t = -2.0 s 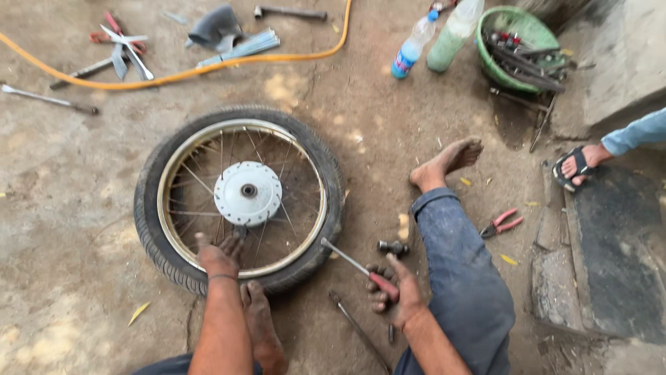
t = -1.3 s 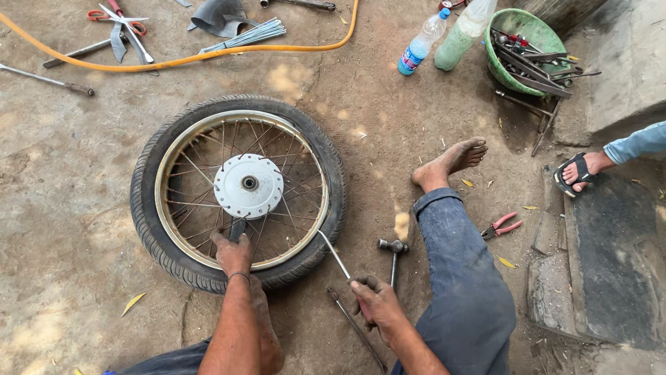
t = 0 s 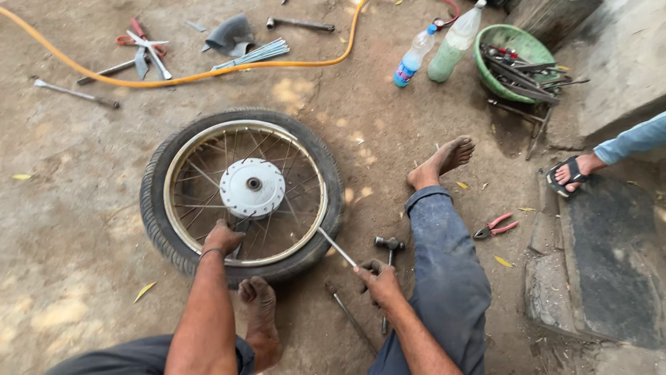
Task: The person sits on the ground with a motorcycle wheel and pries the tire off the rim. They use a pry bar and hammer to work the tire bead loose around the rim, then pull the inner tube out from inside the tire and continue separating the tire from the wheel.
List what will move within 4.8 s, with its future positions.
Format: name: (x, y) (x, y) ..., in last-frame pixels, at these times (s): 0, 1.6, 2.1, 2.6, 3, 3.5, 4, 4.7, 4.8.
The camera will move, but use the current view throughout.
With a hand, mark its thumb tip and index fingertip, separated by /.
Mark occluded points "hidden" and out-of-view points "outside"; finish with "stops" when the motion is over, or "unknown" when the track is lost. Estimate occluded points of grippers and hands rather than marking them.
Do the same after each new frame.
long red-handled screwdriver (pry bar): (351, 261) hidden (359, 229) (359, 243) (359, 249) (361, 225) (360, 220) stops
ball-peen hammer: (390, 260) (390, 260) (390, 260) (390, 260) (382, 277) (383, 288) (406, 234) (449, 249) (456, 251)
left hand: (245, 234)/(226, 224) (309, 250)/(295, 242) (357, 252)/(342, 221) (389, 257)/(384, 246) (390, 261)/(385, 253) (390, 232)/(387, 223) (392, 229)/(387, 220) (404, 233)/(391, 230) (403, 230)/(392, 228)

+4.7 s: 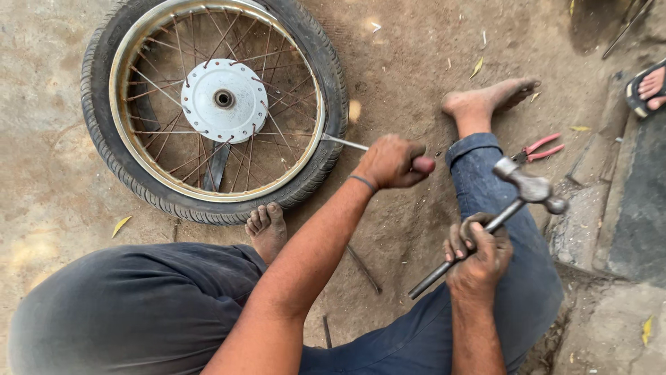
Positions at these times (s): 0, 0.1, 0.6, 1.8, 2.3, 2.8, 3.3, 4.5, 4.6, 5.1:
long red-handled screwdriver (pry bar): (377, 151) (379, 148) (384, 151) (380, 151) (378, 151) (379, 153) (374, 161) (374, 162) (374, 161) (264, 146)
ball-peen hammer: (497, 221) (511, 229) (538, 230) (554, 215) (532, 223) (517, 223) (407, 209) (404, 223) (380, 190) (380, 190)
left hand: (429, 169)/(413, 164) (428, 165)/(414, 160) (426, 165)/(423, 165) (417, 157)/(412, 160) (414, 159)/(412, 160) (416, 162)/(415, 161) (409, 181)/(404, 177) (410, 176)/(406, 176) (407, 176)/(406, 177) (298, 150)/(298, 141)
right hand: (478, 225)/(473, 223) (497, 229)/(484, 229) (537, 228)/(508, 234) (534, 206)/(513, 211) (508, 209)/(492, 210) (501, 202)/(487, 213) (397, 201)/(394, 209) (414, 202)/(412, 211) (437, 179)/(430, 185) (220, 162)/(223, 140)

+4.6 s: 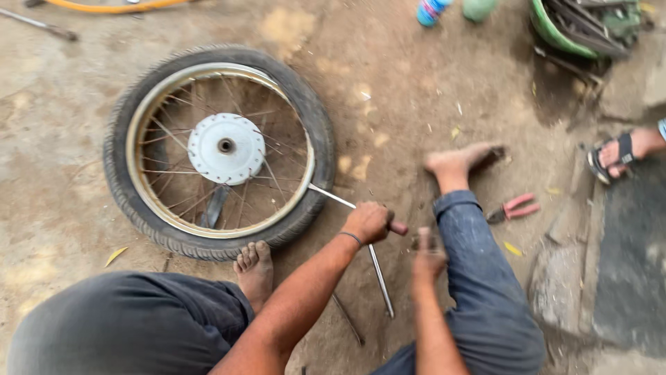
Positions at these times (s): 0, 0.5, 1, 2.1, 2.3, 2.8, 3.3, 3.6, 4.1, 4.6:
long red-handled screwdriver (pry bar): (358, 208) (257, 188) (263, 197) (331, 243) (333, 244) (332, 244) (329, 240) (330, 241) (308, 247) (275, 211)
left hand: (388, 224)/(387, 225) (288, 194)/(289, 186) (255, 196)/(266, 189) (360, 271)/(364, 260) (357, 272)/(355, 271) (355, 269)/(354, 269) (329, 230)/(320, 228) (335, 244)/(328, 238) (314, 221)/(317, 225) (303, 204)/(308, 206)
right hand: (418, 230)/(412, 235) (214, 198)/(219, 180) (234, 205)/(229, 196) (371, 261)/(371, 256) (375, 255)/(373, 258) (373, 253)/(370, 255) (347, 258)/(347, 257) (348, 261)/(350, 257) (301, 276)/(306, 269) (253, 201)/(260, 200)

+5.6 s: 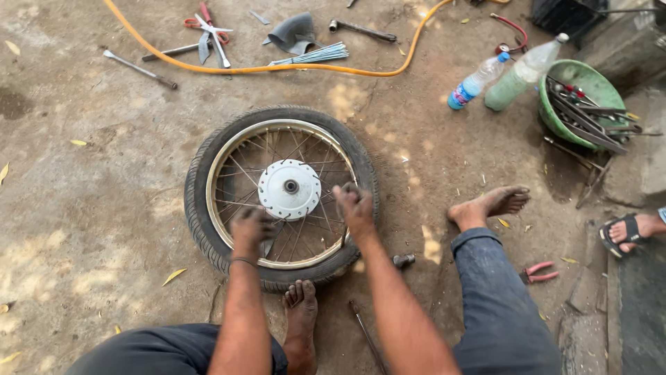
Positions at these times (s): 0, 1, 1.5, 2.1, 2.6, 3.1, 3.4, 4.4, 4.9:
spoked motorcycle wheel with tire: (283, 195) (283, 195) (283, 195) (281, 198) (280, 196) (283, 200) (248, 197) (223, 198) (233, 200)
long red-handled screwdriver (pry bar): (348, 217) (362, 270) (349, 272) (332, 283) (332, 286) (332, 284) (326, 251) (406, 267) (396, 284)
left hand: (264, 207)/(265, 209) (185, 190)/(229, 161) (289, 204)/(281, 201) (249, 222)/(239, 216) (255, 219)/(238, 206) (252, 221)/(241, 209) (233, 226)/(212, 221) (308, 262)/(288, 230) (334, 237)/(304, 217)
right hand: (334, 195)/(340, 209) (350, 279)/(360, 274) (336, 278)/(347, 281) (314, 280)/(330, 293) (314, 285)/(331, 297) (317, 286)/(333, 289) (314, 260)/(325, 235) (400, 245)/(396, 251) (401, 280)/(410, 279)

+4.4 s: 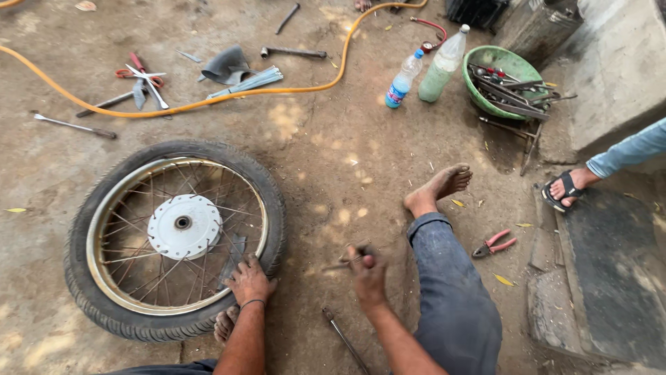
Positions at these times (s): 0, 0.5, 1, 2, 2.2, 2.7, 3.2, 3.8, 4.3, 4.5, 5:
long red-handled screwdriver (pry bar): (359, 264) (358, 283) (331, 235) (326, 234) (329, 234) (327, 238) (318, 233) (229, 266) (289, 271) (290, 275) (315, 286)
left hand: (276, 282)/(250, 254) (297, 252)/(265, 239) (286, 263)/(266, 249) (364, 237)/(362, 238) (366, 237)/(367, 239) (365, 239)/(364, 243) (353, 233)/(349, 229) (206, 260)/(203, 266) (299, 290)/(291, 268) (302, 299)/(295, 273) (269, 303)/(242, 276)
right hand: (349, 244)/(347, 250) (361, 278)/(371, 275) (357, 257)/(359, 252) (367, 216)/(375, 206) (449, 183)/(443, 178) (401, 205)/(388, 210) (353, 204)/(346, 206) (249, 283)/(257, 275) (298, 256)/(288, 276) (296, 267)/(291, 289) (332, 296)/(327, 285)

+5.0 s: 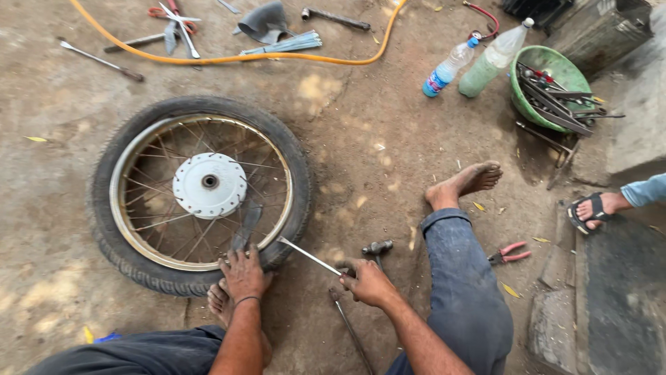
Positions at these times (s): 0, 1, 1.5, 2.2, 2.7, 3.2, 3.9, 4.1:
spoked motorcycle wheel with tire: (203, 193) (217, 192) (217, 192) (217, 192) (240, 191) (252, 191) stops
long red-handled screwdriver (pry bar): (326, 267) (353, 256) (317, 246) (248, 258) (289, 228) (346, 256) (370, 276) (369, 272)
left hand: (276, 275)/(252, 244) (344, 254)/(344, 252) (333, 238)/(327, 243) (228, 261)/(233, 259) (305, 243)/(299, 233) (308, 240)/(303, 235) (347, 271)/(351, 242) (350, 284)/(357, 247)
right hand: (341, 279)/(338, 267) (368, 264)/(371, 260) (311, 263)/(324, 252) (190, 289)/(196, 279) (253, 250)/(253, 241) (346, 291)/(341, 284) (386, 288)/(384, 285) (389, 280)/(391, 288)

